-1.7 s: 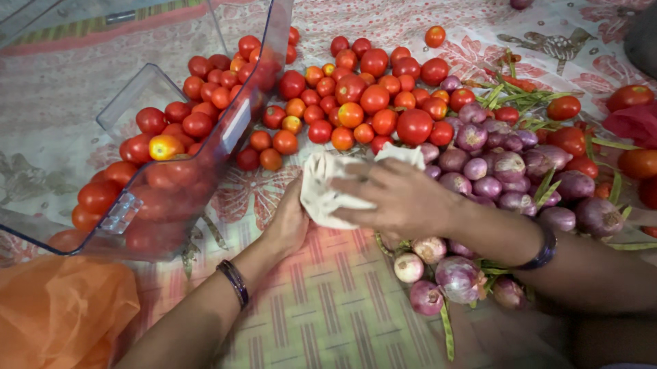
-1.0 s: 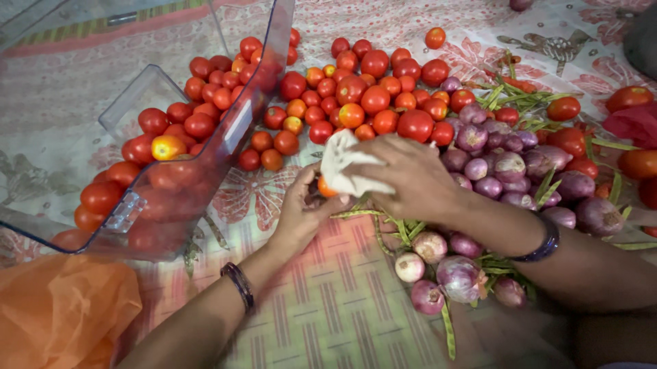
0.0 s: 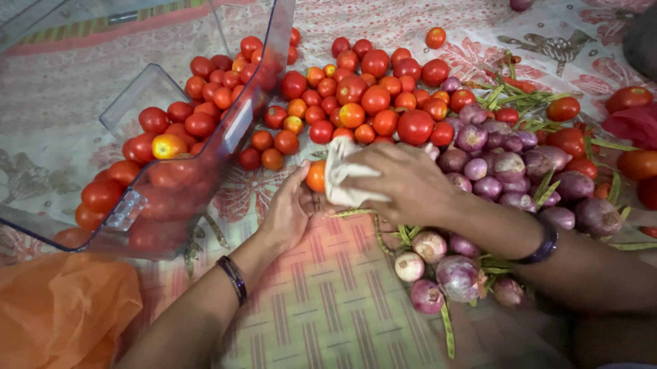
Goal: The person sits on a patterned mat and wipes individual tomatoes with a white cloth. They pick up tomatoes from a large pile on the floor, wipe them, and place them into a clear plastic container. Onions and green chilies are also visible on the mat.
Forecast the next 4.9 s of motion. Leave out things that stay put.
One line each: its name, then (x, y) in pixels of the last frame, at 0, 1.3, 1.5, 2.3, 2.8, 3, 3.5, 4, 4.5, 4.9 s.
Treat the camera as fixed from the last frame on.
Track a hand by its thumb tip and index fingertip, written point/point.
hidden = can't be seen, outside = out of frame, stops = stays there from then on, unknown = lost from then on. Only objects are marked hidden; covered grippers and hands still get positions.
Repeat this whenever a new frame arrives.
white cloth: (349, 174) (338, 184) (346, 170) (341, 170) (341, 173) (358, 151) (354, 159) (355, 160) (355, 158) (342, 182)
orange-red tomato: (319, 176) (328, 190) (329, 192) (331, 187) (332, 184) (332, 183) (325, 184) (328, 187) (326, 184) (330, 189)
left hand: (303, 164)/(331, 174) (313, 173)/(335, 167) (317, 168)/(341, 183) (320, 170)/(339, 163) (345, 205)/(344, 172) (336, 185)/(341, 173) (312, 164)/(341, 186) (317, 166)/(340, 176) (316, 165)/(339, 167) (313, 175)/(334, 162)
right hand: (369, 205)/(347, 186) (372, 213)/(341, 201) (374, 200)/(348, 175) (373, 202)/(342, 181) (372, 204)/(343, 184) (375, 176)/(353, 149) (376, 192)/(351, 166) (378, 191)/(351, 164) (381, 187)/(353, 162) (377, 213)/(345, 197)

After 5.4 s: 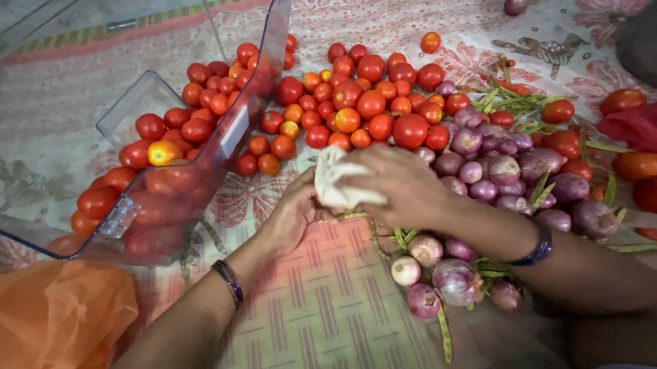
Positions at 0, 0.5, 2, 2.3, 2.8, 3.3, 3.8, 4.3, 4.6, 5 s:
white cloth: (340, 179) (339, 179) (344, 172) (337, 177) (338, 190) (362, 148) (353, 155) (377, 138) (392, 130) (391, 131)
orange-red tomato: (334, 198) (339, 204) (321, 186) (321, 181) (322, 172) (324, 161) (196, 98) (214, 123) stops
left hand: (320, 183)/(338, 167) (348, 218)/(334, 166) (310, 166)/(333, 171) (312, 172)/(333, 167) (349, 216)/(349, 183) (330, 182)/(318, 143) (215, 123)/(209, 99) (278, 162)/(278, 133) (305, 189)/(306, 165) (320, 144)/(319, 131)
right hand: (367, 208)/(344, 187) (370, 208)/(342, 185) (374, 203)/(345, 182) (371, 211)/(340, 195) (369, 220)/(339, 203) (383, 171)/(362, 145) (381, 184)/(355, 158) (396, 161)/(380, 132) (399, 146)/(397, 115) (397, 147)/(395, 116)

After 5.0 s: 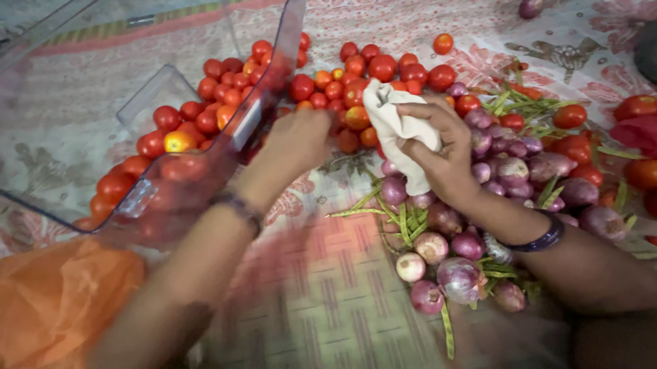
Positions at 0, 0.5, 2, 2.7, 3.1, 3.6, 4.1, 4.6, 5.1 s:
white cloth: (396, 128) (400, 126) (394, 129) (353, 162) (358, 153) (352, 161) stops
bright red tomato: (328, 132) (331, 134) (376, 205) (355, 185) (346, 176) hidden hidden hidden hidden
left hand: (328, 141)/(327, 129) (329, 150)/(334, 118) (389, 229)/(394, 204) (353, 169)/(353, 150) (344, 155)/(361, 161) (335, 156)/(359, 158) (337, 154)/(357, 164) stops
right hand: (403, 143)/(401, 114) (404, 141)/(403, 110) (400, 144)/(393, 115) (384, 190)/(355, 176) (385, 185)/(359, 159) (381, 195)/(352, 177) (385, 191)/(357, 169) (383, 193)/(355, 169) (382, 187)/(358, 167)

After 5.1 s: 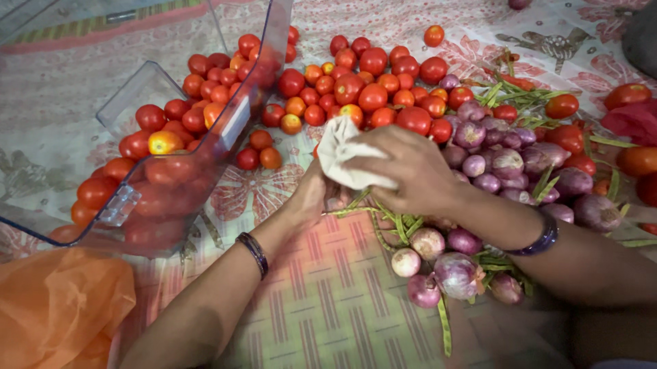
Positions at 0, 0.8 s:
white cloth: (346, 155) (355, 138)
right hand: (378, 185)/(352, 165) (369, 163)/(359, 130)

